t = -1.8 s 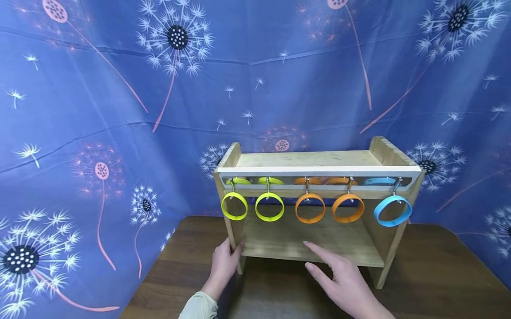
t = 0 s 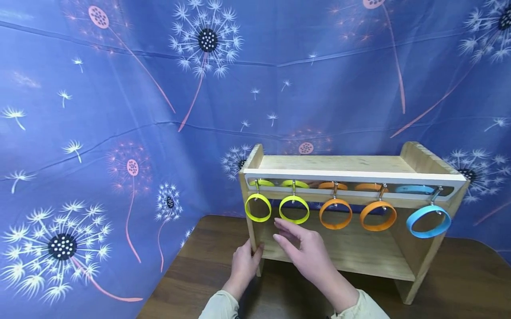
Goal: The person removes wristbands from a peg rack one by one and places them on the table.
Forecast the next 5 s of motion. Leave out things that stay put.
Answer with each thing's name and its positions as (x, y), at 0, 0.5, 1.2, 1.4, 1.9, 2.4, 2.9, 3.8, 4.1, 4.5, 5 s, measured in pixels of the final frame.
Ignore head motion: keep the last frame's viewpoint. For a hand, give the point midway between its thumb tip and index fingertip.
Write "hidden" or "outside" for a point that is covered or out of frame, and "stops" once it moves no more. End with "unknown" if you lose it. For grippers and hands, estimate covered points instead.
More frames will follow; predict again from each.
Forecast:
yellow-green silicone wristband: (258, 208) (258, 208) (259, 208) (259, 208) (260, 214) (274, 228) (301, 240) (374, 272) (392, 281) (415, 295) (422, 305)
right hand: (279, 230) (277, 221) (272, 219) (274, 219) (277, 220) (293, 234) (322, 249) (397, 285) (416, 295) (439, 310) outside

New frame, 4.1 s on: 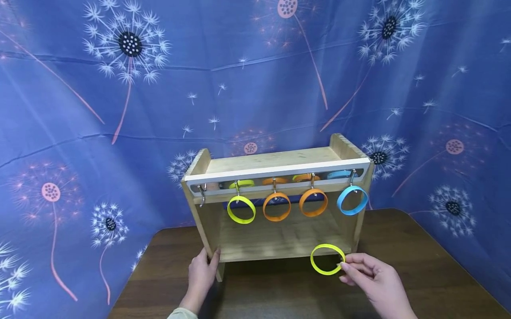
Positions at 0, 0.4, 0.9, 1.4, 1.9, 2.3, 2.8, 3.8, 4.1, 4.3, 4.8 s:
yellow-green silicone wristband: (327, 260) (348, 267) (356, 274) (358, 282) (358, 285) stops
right hand: (350, 267) (369, 275) (376, 283) (378, 292) (378, 296) (379, 296) (377, 288) (354, 270) (349, 265) (345, 263) (335, 257)

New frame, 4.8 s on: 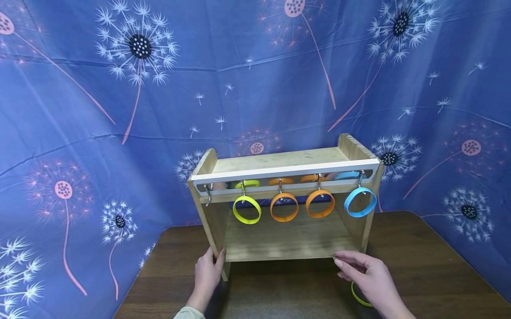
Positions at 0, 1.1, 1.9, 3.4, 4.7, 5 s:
right hand: (342, 260) (314, 249) (294, 243) (264, 222) (266, 220) (270, 225)

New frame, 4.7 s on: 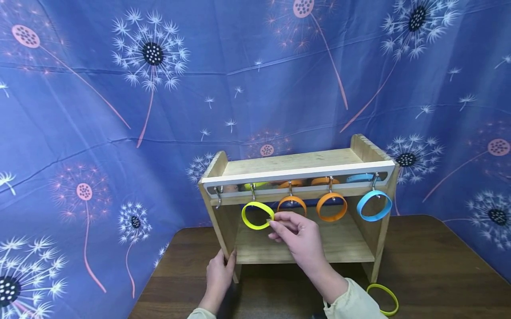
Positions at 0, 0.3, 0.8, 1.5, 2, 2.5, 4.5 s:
yellow-green silicone wristband: (258, 215) (261, 218) (272, 236) (313, 249) (339, 256) (372, 269) outside
right hand: (276, 223) (280, 228) (292, 235) (334, 250) (363, 260) (398, 276) outside

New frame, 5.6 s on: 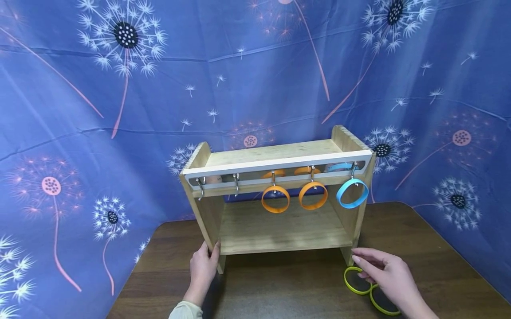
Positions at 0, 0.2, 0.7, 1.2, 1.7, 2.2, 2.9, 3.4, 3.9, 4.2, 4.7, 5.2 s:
orange silicone wristband: (275, 199) (275, 199) (275, 199) (275, 199) (275, 199) (275, 199) (275, 200) (277, 201) (280, 202) (281, 203) (292, 218) (312, 234)
right hand: (360, 257) (354, 252) (340, 242) (324, 233) (307, 225) (297, 216) (290, 212) (293, 211) (299, 212) (299, 212) (310, 223) (330, 241)

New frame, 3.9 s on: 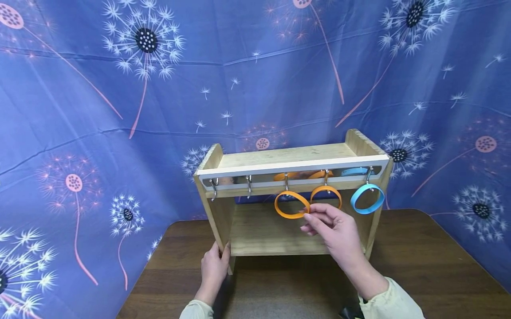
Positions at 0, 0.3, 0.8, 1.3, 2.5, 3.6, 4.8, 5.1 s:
orange silicone wristband: (292, 205) (293, 206) (303, 221) (324, 239) (346, 287) (349, 298) stops
right hand: (311, 215) (312, 215) (323, 228) (343, 246) (366, 293) (370, 305) (364, 257) (362, 250)

